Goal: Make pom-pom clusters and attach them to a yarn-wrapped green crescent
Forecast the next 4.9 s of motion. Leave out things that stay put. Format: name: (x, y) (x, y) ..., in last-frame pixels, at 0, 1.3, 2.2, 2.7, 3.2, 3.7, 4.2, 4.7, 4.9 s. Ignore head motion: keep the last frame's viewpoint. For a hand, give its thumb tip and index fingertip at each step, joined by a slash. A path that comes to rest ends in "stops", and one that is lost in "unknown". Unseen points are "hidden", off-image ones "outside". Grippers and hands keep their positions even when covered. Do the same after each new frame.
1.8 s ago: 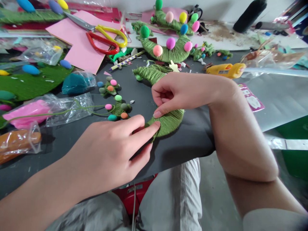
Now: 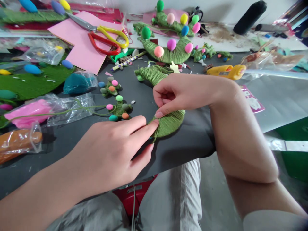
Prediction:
yarn-wrapped green crescent with hanging strand: (171, 117) (172, 117) (173, 116) (173, 115) (172, 115) (171, 113) (171, 108) (171, 104) (171, 104)
left hand: (147, 141)/(157, 125) (148, 141)/(157, 128) (149, 140)/(158, 129) (149, 140)/(157, 130) (148, 139)/(157, 129) (148, 140)/(157, 129) (148, 139)/(158, 128) (158, 144)/(160, 118) (158, 142)/(160, 115)
right hand: (158, 118)/(169, 108) (158, 116)/(170, 108) (158, 116)/(168, 108) (158, 115)/(168, 108) (158, 115)/(167, 108) (157, 107)/(164, 108) (148, 95)/(173, 97) (146, 82)/(161, 84) (146, 79)/(160, 85)

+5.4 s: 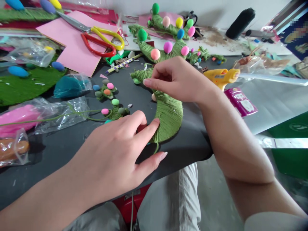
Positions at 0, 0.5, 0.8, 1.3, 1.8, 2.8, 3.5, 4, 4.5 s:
yarn-wrapped green crescent with hanging strand: (169, 108) (166, 99) (167, 101) (170, 105) (190, 84) (170, 115) (166, 121) (209, 78) (204, 81)
left hand: (157, 149)/(158, 125) (157, 149)/(157, 124) (147, 140)/(145, 128) (156, 141)/(152, 128) (145, 123)/(141, 101) (141, 103)/(129, 108) (144, 102)/(126, 119) (132, 100)/(111, 126) (113, 90)/(103, 112)
right hand: (146, 82)/(160, 87) (153, 58)/(160, 66) (156, 58)/(157, 66) (149, 83)/(157, 72) (180, 1)/(166, 31) (139, 46)/(131, 59) (124, 60)/(125, 71) (189, 11)/(155, 47) (165, 47)/(167, 62)

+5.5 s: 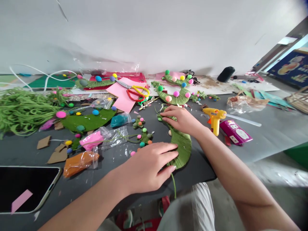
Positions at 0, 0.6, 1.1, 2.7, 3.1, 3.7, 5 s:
small green yarn star with pom-poms: (133, 153) (133, 153) (133, 153) (133, 153) (132, 160) (131, 172) (147, 200)
left hand: (174, 168)/(180, 156) (176, 168)/(183, 154) (177, 169)/(184, 155) (137, 137)/(135, 136) unknown

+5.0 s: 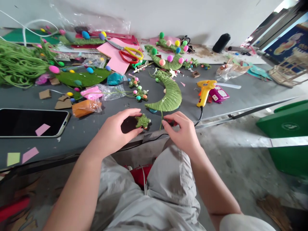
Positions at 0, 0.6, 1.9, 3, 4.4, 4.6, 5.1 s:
small green yarn star with pom-poms: (142, 121) (144, 121) (152, 121) (151, 120) (153, 120) (154, 120) (151, 121)
yellow hot glue gun: (206, 88) (206, 88) (206, 88) (206, 88) (206, 87) (209, 85) (193, 101)
left hand: (143, 129)/(142, 112) (143, 128)/(141, 110) (149, 126)/(151, 109) (150, 128)/(151, 113) (148, 122)/(151, 119) (149, 121)/(151, 121) (146, 116)/(148, 118)
right hand: (165, 122)/(163, 121) (155, 112)/(156, 117) (155, 107)/(153, 115) (156, 111)/(155, 118) (197, 93)/(202, 100) (200, 92)/(206, 97) (184, 114)/(184, 116)

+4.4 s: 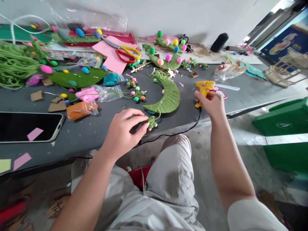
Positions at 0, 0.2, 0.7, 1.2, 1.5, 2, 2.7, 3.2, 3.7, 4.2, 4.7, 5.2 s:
yellow hot glue gun: (205, 88) (207, 86) (193, 104) (182, 124) (181, 122) (181, 121) (182, 118) (187, 119) (210, 91) (203, 87) stops
left hand: (146, 125)/(149, 121) (147, 123)/(150, 123) (144, 119)/(146, 120) (140, 114)/(140, 116) (140, 113)/(139, 116) (139, 112)/(138, 116) (139, 112)/(138, 116) (139, 113)/(138, 116) (140, 115)/(139, 117) (142, 118)/(142, 119) (146, 117)/(148, 117) (148, 122)/(151, 121)
right hand: (196, 94)/(201, 101) (198, 92)/(204, 98) (183, 116)/(183, 118) (175, 131)/(176, 135) (175, 130)/(179, 135) (175, 130)/(173, 132) (175, 125)/(185, 132) (181, 128)/(190, 134) (201, 96)/(204, 104) (200, 95)/(205, 97) (167, 111)/(165, 127) (157, 112)/(158, 115)

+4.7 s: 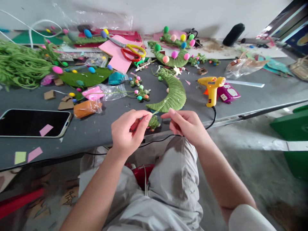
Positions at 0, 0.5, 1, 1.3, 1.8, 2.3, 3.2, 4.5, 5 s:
left hand: (148, 117)/(150, 117) (150, 121)/(153, 120) (149, 125)/(154, 124) (148, 125)/(152, 125) (148, 126)/(151, 125) (146, 127)/(150, 126) (146, 126)/(150, 126) (153, 131)/(149, 110) (151, 130)/(149, 111)
right hand: (169, 110)/(168, 127) (160, 112)/(161, 115) (161, 114)/(160, 117) (161, 115)/(159, 116) (163, 115)/(160, 118) (164, 114)/(161, 121) (166, 116)/(162, 121) (167, 119)/(166, 120) (168, 118)/(167, 120)

